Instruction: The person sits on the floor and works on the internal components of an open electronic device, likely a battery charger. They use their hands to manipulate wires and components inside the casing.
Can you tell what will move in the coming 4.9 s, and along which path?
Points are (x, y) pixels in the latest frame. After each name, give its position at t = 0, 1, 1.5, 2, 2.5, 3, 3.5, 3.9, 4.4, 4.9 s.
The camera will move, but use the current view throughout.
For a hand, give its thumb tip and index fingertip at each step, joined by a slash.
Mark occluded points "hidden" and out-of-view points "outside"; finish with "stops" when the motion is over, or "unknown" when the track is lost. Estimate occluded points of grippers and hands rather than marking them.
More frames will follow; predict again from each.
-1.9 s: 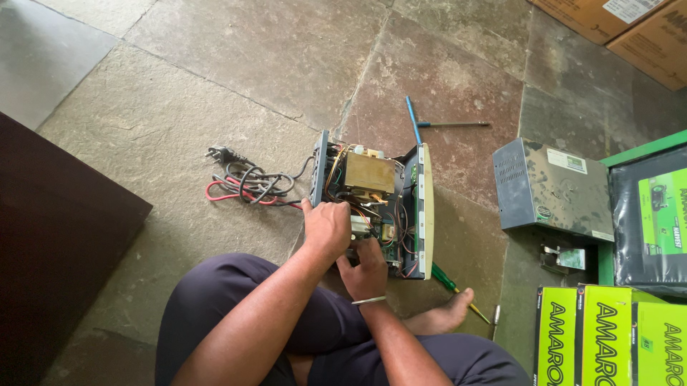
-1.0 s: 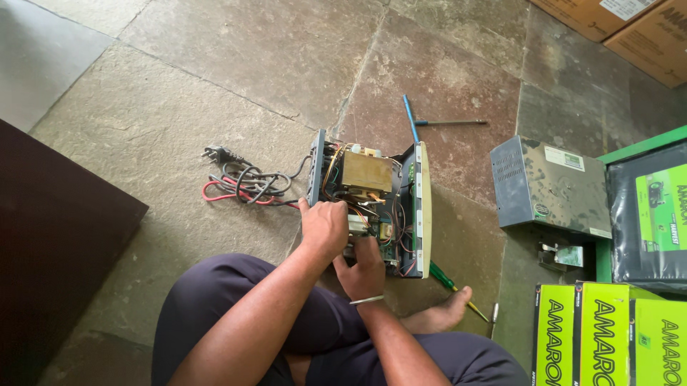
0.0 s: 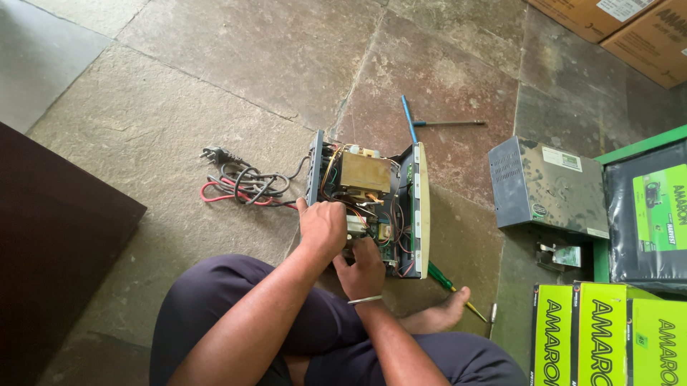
small metal screw: hidden hidden hidden hidden hidden hidden hidden hidden (540, 180) (462, 202)
left hand: (334, 217)/(337, 222) (337, 214)/(337, 218) (332, 220)/(334, 225) (330, 224)/(333, 227) (339, 217)/(338, 220) (333, 220)/(333, 223) (371, 242)/(366, 242) (438, 285)/(450, 282) (451, 306)/(452, 310) (336, 244)/(332, 245)
right hand: (335, 249)/(348, 247) (337, 243)/(346, 240) (333, 252)/(339, 238) (331, 252)/(334, 249) (333, 245)/(340, 240) (407, 236)/(408, 233) (543, 227)/(543, 231) (569, 191)/(569, 185) (541, 183)/(544, 178) (470, 206)/(470, 199)

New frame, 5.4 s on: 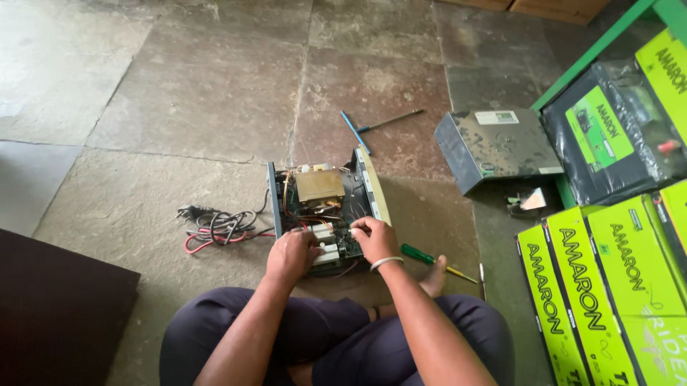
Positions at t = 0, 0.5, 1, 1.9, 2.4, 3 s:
small metal screw: (350, 229) (338, 228) (338, 229) (336, 227) (330, 228) (338, 226)
left hand: (316, 245)/(312, 242) (313, 215)/(315, 205) (315, 216)/(324, 206) (317, 217)/(319, 212) stops
right hand: (352, 231)/(352, 227) (340, 225)/(343, 224) (340, 222)/(343, 225) (336, 228)/(337, 225) (332, 230)/(332, 226) (339, 229)/(341, 227)

